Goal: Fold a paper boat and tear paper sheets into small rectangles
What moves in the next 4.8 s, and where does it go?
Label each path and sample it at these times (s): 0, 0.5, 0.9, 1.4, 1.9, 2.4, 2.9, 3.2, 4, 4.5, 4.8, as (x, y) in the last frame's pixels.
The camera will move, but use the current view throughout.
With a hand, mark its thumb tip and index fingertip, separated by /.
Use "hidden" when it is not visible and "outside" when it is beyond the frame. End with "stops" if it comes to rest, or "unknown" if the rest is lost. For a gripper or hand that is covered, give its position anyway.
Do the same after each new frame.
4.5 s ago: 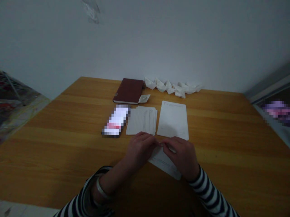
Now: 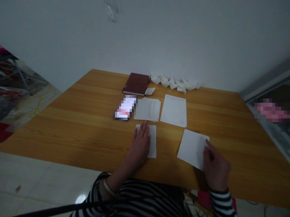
white paper sheet, torn to a small rectangle: (193, 148) (144, 142) (144, 141) (144, 140) (144, 130) (143, 110) stops
white lined paper sheet: (174, 110) (174, 110) (174, 110) (174, 110) (174, 110) (174, 110) (174, 109) (175, 109) (158, 112) (156, 118) (166, 109)
left hand: (149, 137)/(150, 126) (136, 128)/(134, 120) (143, 135)/(140, 123) (143, 137)/(143, 129) (142, 123)/(137, 106) (155, 114)/(160, 103) (166, 123)/(169, 115) (169, 124)/(171, 112) (151, 105)/(151, 102) (152, 112)/(142, 101) (147, 118)/(158, 103)
right hand: (206, 149)/(208, 142) (155, 136)/(152, 129) (155, 136)/(153, 128) (156, 138)/(154, 127) (156, 132)/(161, 121) (180, 116)/(182, 110) (195, 112)/(193, 111) (184, 114)/(184, 112) (169, 121)/(173, 109) (168, 122)/(166, 117) (174, 118)/(172, 116)

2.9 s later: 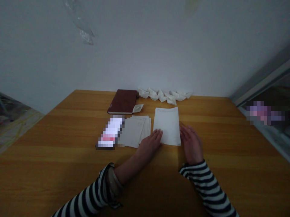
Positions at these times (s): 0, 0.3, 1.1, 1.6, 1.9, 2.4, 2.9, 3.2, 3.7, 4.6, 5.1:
white lined paper sheet: (167, 125) (168, 125) (148, 134) (148, 140) (156, 130) (157, 139) (160, 141) stops
left hand: (160, 143)/(162, 133) (163, 145)/(163, 130) (137, 131)/(139, 124) (140, 138)/(129, 122) (129, 156)/(145, 126) (144, 136)/(138, 124) (147, 139)/(149, 133) (150, 143)/(150, 134) (146, 140)/(150, 133) (146, 139)/(150, 133) (144, 138)/(149, 135)
right hand: (189, 130)/(187, 127) (177, 132)/(177, 128) (162, 145)/(164, 128) (160, 145)/(158, 139) (167, 139)/(164, 136) (166, 144)/(164, 144) (169, 143)/(170, 149) (170, 143)/(171, 153) (170, 143)/(171, 154) (170, 142)/(171, 154) (168, 142)/(170, 147)

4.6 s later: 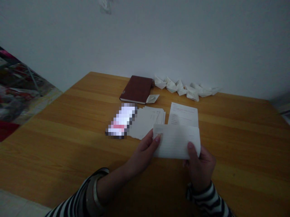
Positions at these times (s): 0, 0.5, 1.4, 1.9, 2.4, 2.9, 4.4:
white lined paper sheet: (176, 142) (175, 142) (173, 143) (171, 142) (172, 145) stops
left hand: (161, 136)/(166, 129) (159, 135)/(163, 131) (159, 135)/(162, 134) (158, 132)/(161, 130) (159, 134)/(163, 133) (158, 133)/(162, 132) (158, 134)/(163, 135)
right hand: (189, 145)/(187, 158) (186, 144)/(186, 150) (189, 143)/(195, 131) (194, 140)/(193, 134) (192, 141)/(192, 132) (188, 142)/(186, 137) (188, 142)/(187, 137)

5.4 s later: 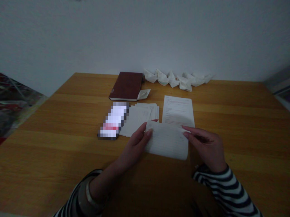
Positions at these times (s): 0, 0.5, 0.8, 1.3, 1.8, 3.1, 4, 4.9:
white lined paper sheet: (167, 140) (168, 142) (168, 143) (169, 145) (169, 146) (167, 143) (164, 139) (167, 144)
left hand: (152, 131)/(155, 123) (152, 131)/(157, 124) (153, 131)/(158, 128) (155, 133)/(157, 136) (154, 133)/(158, 135) (151, 130)/(155, 130) (149, 129)/(152, 124) (175, 134)/(182, 133)
right hand: (185, 134)/(184, 128) (184, 135)/(182, 130) (183, 136)/(181, 132) (181, 135)/(178, 131) (182, 136)/(181, 131) (184, 136)/(183, 129) (182, 136)/(179, 133) (178, 140)/(189, 146)

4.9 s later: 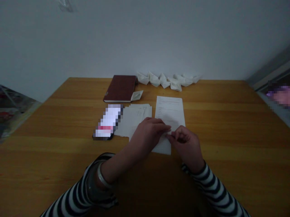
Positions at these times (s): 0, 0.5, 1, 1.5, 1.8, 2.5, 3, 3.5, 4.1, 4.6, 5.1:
white lined paper sheet: (157, 140) (154, 134) (153, 133) (154, 130) (153, 131) (160, 139) (170, 131) (172, 133) (171, 132) (172, 133) (174, 132)
left hand: (165, 131)/(171, 130) (159, 118)/(161, 119) (155, 114)/(157, 115) (156, 114)/(158, 115) (155, 114)/(158, 115) (166, 130)/(173, 131) (154, 117)/(159, 115) (158, 121)/(158, 115) (158, 120)/(159, 115) (158, 122)/(156, 106) (157, 122)/(161, 117)
right hand: (168, 136)/(178, 141) (164, 137)/(167, 128) (167, 134)/(172, 133) (167, 132)/(171, 127) (167, 133)/(165, 134) (169, 134)/(168, 137) (190, 123)/(188, 127) (192, 124)/(191, 128) (191, 126)/(191, 128) (193, 125)/(193, 127) (195, 126)/(196, 128)

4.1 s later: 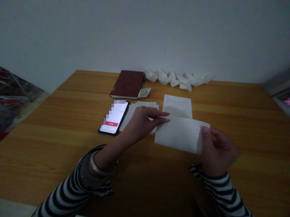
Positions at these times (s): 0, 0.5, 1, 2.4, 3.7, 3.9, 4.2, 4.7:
white lined paper sheet: (181, 134) (182, 135) (184, 135) (192, 119) (178, 128) (179, 130) (175, 133) (175, 136)
left hand: (167, 120)/(169, 115) (168, 122)/(166, 105) (167, 122)/(171, 117) (168, 116)/(169, 115) (176, 134)/(177, 119) (179, 136)/(180, 124) (173, 128)/(179, 126) (165, 125)/(170, 129)
right hand: (203, 130)/(202, 131) (205, 129)/(204, 131) (207, 129)/(207, 132) (177, 134)/(177, 129) (204, 137)/(203, 145) (203, 136)/(202, 144) (202, 136)/(200, 141) (196, 136)/(193, 138)

